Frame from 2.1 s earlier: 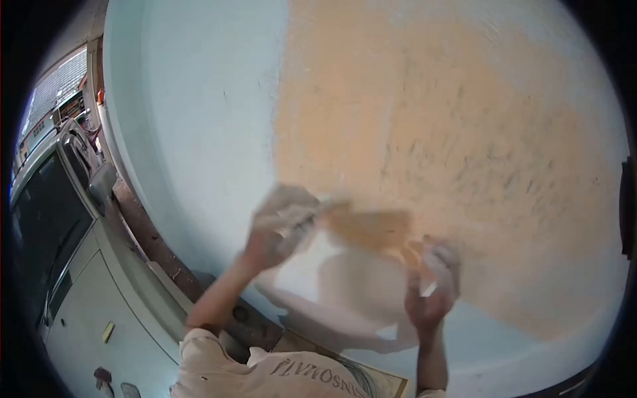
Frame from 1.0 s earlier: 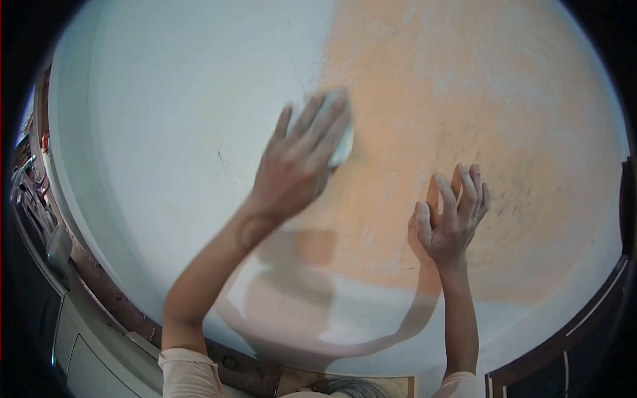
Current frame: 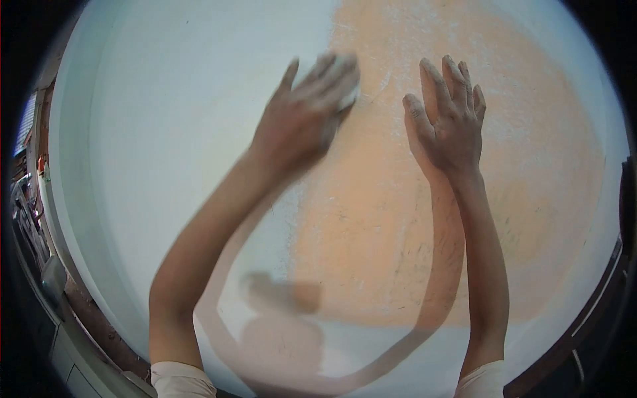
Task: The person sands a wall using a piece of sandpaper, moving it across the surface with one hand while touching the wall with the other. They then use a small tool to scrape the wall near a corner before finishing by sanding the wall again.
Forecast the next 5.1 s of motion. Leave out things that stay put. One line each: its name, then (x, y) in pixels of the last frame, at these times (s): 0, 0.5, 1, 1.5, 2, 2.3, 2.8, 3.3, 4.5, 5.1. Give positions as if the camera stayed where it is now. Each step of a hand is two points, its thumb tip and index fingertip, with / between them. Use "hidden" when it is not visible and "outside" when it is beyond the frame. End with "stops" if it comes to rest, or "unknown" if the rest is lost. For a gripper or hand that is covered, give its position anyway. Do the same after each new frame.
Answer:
folded piece of sandpaper: (336, 82) (330, 19) hidden hidden hidden hidden hidden hidden (324, 37) outside
left hand: (345, 98)/(354, 68) (338, 35)/(350, 16) outside outside outside outside outside outside (325, 56)/(338, 36) outside
right hand: (413, 99)/(427, 63) (414, 98)/(429, 64) (417, 101)/(431, 69) (420, 98)/(432, 67) (422, 98)/(434, 67) (423, 96)/(435, 67) stops

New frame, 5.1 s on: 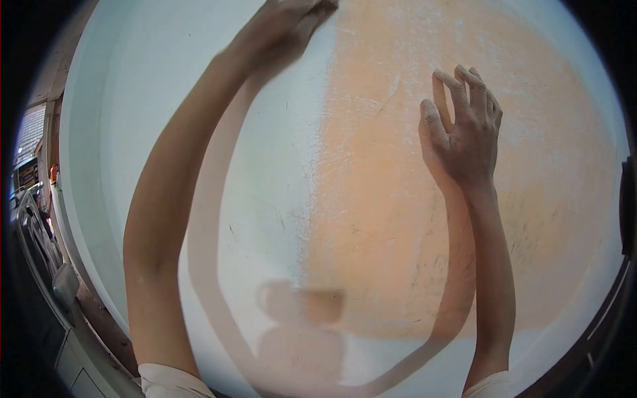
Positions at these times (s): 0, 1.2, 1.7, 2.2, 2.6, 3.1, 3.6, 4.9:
folded piece of sandpaper: (317, 9) (320, 77) (324, 75) (320, 76) (318, 77) (321, 71) (324, 66) (305, 115)
left hand: (332, 7)/outside (325, 101)/(339, 74) (336, 84)/(340, 55) (335, 75)/(340, 49) (324, 92)/(331, 66) (347, 46)/(344, 25) (326, 84)/(341, 59) (311, 140)/(322, 112)
right hand: (433, 104)/(443, 75) (439, 108)/(446, 80) (436, 108)/(446, 79) (440, 108)/(450, 79) (442, 106)/(450, 79) (442, 105)/(447, 79) (440, 104)/(446, 79) (443, 115)/(454, 89)

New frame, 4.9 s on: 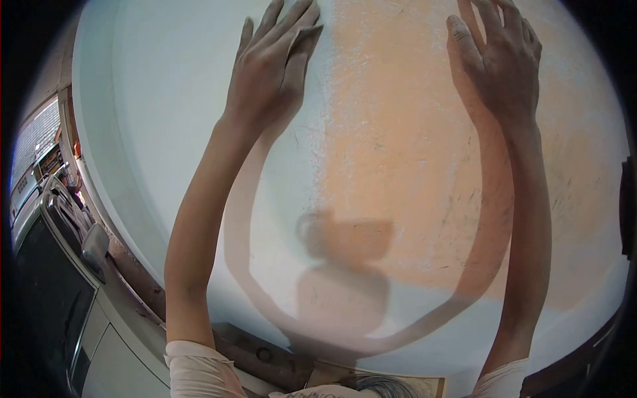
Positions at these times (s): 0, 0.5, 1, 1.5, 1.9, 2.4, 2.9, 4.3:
folded piece of sandpaper: (299, 24) (290, 99) (296, 227) (303, 211) (302, 114) hidden hidden (305, 187)
left hand: (309, 49)/(318, 19) (299, 123)/(313, 90) (298, 238)/(309, 216) (312, 220)/(317, 197) (315, 143)/(320, 106) (309, 30)/(309, 1) (310, 18)/outside (315, 202)/(315, 171)

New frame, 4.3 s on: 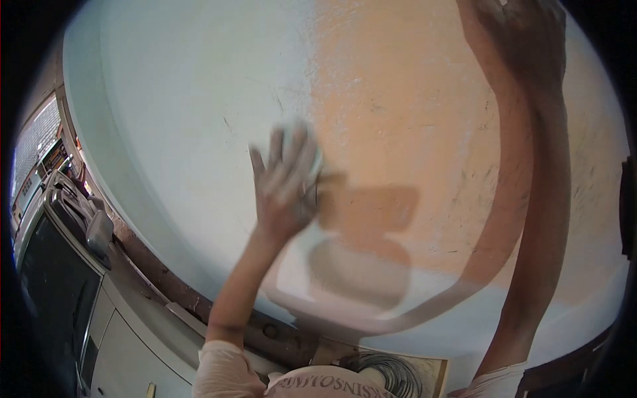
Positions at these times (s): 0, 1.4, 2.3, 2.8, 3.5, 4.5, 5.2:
folded piece of sandpaper: (300, 156) (319, 216) (334, 245) (316, 220) (342, 260) (361, 279) (357, 195)
left hand: (312, 173)/(311, 138) (320, 232)/(328, 206) (336, 260)/(343, 232) (323, 237)/(324, 208) (344, 273)/(352, 253) (341, 275)/(349, 269) (294, 87)/(287, 45)

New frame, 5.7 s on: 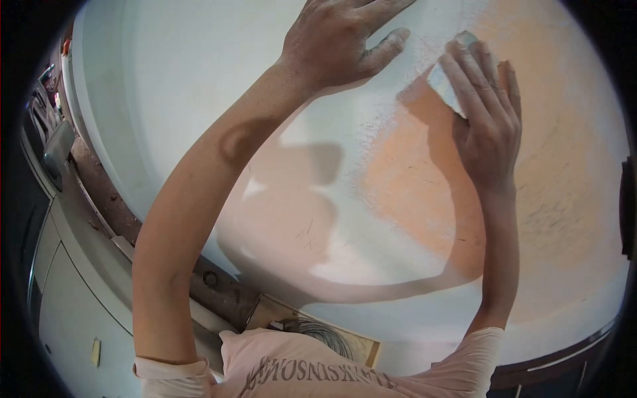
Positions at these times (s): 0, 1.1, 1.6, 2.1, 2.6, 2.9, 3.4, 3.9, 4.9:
folded piece of sandpaper: (459, 76) (356, 173) (348, 196) (351, 191) (373, 172) (354, 187) (350, 196) (372, 173) (439, 116)
left hand: (397, 32)/outside (390, 25)/outside (374, 39)/outside (337, 98)/(349, 52) unknown
right hand: (460, 90)/(446, 59) (363, 188)/(354, 154) (354, 215)/(340, 189) (366, 201)/(351, 170) (381, 187)/(374, 150) (365, 203)/(353, 175) (361, 210)/(349, 186) (379, 189)/(371, 159) (426, 144)/(424, 111)

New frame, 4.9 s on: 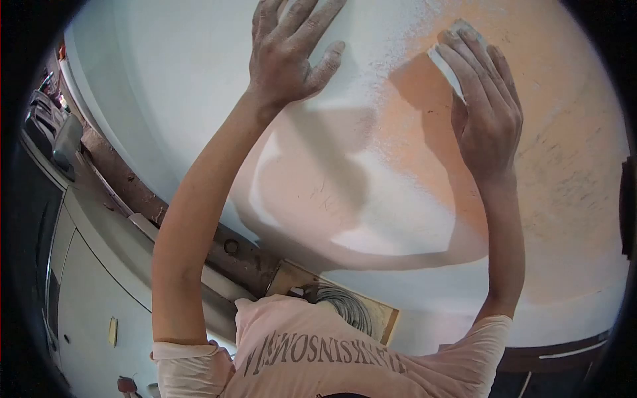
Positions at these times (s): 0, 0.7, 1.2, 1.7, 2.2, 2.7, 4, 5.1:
folded piece of sandpaper: (459, 60) (368, 134) (401, 95) (432, 57) (453, 45) (438, 58) (436, 25) (396, 99)
right hand: (446, 90)/(441, 53) (376, 147)/(372, 129) (400, 121)/(398, 88) (432, 80)/(426, 40) (440, 69)/(439, 29) (426, 80)/(428, 46) (440, 51)/(435, 24) (398, 110)/(393, 85)

